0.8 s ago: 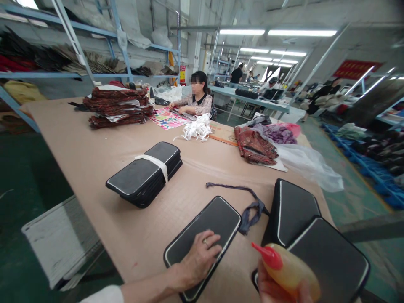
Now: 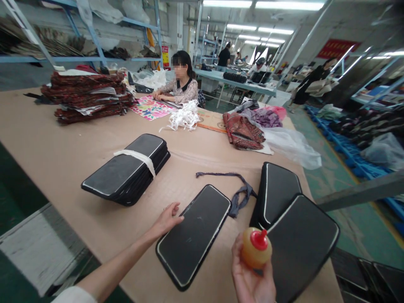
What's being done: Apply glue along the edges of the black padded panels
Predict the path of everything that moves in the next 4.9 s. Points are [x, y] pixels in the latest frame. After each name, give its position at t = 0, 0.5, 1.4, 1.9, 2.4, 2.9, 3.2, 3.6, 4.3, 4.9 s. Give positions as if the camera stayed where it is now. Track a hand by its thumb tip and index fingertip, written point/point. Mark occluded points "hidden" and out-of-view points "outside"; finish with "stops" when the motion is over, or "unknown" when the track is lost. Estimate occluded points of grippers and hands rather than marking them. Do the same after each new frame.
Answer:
glue squeeze bottle with red nozzle: [256, 247] [246, 258] [244, 254] [245, 253] [252, 260] [297, 260] [321, 262] [342, 275] outside outside
black padded panel with white trim: [194, 234] [194, 234] [194, 234] [204, 232] [204, 230] [205, 233] [203, 240] [206, 234] [217, 242] [225, 245]
left hand: [182, 217]/[179, 204] [183, 214]/[180, 200] [156, 268]/[151, 264] [156, 241]/[165, 245] [194, 220]/[199, 218] [188, 228]/[204, 207] [176, 243]/[202, 213] [178, 241]/[203, 208] [175, 260]/[212, 215] [187, 266]/[222, 220]
right hand: [264, 251]/[252, 239] [256, 263]/[243, 250] [248, 259]/[239, 245] [251, 256]/[243, 245] [267, 262]/[256, 250] [314, 272]/[313, 260] [330, 271]/[349, 257] unknown

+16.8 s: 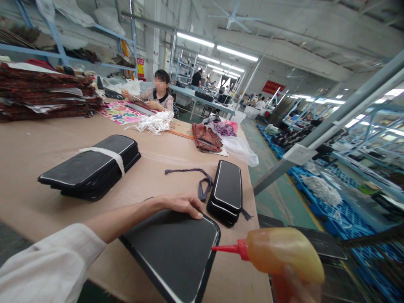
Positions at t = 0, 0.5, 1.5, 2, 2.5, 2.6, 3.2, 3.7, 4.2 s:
glue squeeze bottle with red nozzle: [281, 252] [279, 257] [277, 262] [278, 259] [280, 257] [278, 255] [275, 247] [269, 244] [266, 244]
black padded panel with white trim: [172, 248] [171, 246] [166, 235] [167, 228] [167, 234] [166, 235] [163, 241] [160, 245] [160, 247]
left hand: [203, 221]/[200, 223] [202, 218]/[201, 220] [199, 208]/[196, 211] [196, 197]/[191, 202] [196, 194]/[190, 198] [195, 194]/[190, 197] [194, 195]/[190, 198] stops
right hand: [285, 261]/[295, 245] [283, 265]/[290, 250] [279, 270]/[287, 254] unknown

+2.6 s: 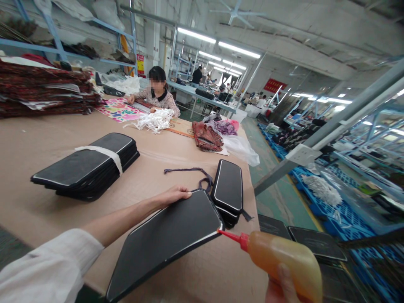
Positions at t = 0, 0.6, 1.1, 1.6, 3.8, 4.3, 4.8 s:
glue squeeze bottle with red nozzle: [282, 263] [280, 254] [273, 251] [269, 251] hidden [250, 263] [265, 260]
black padded panel with white trim: [164, 239] [161, 246] [158, 250] [158, 252] [170, 251] [172, 247] [173, 250]
left hand: [195, 196]/[190, 199] [193, 197]/[190, 200] [191, 197]/[190, 201] [192, 198]/[189, 201] [192, 192]/[188, 196] [189, 191]/[187, 194] [180, 196]/[176, 200]
right hand: [278, 265]/[302, 263] [277, 253]/[297, 253] [275, 249]/[290, 247] [268, 250]/[283, 248] unknown

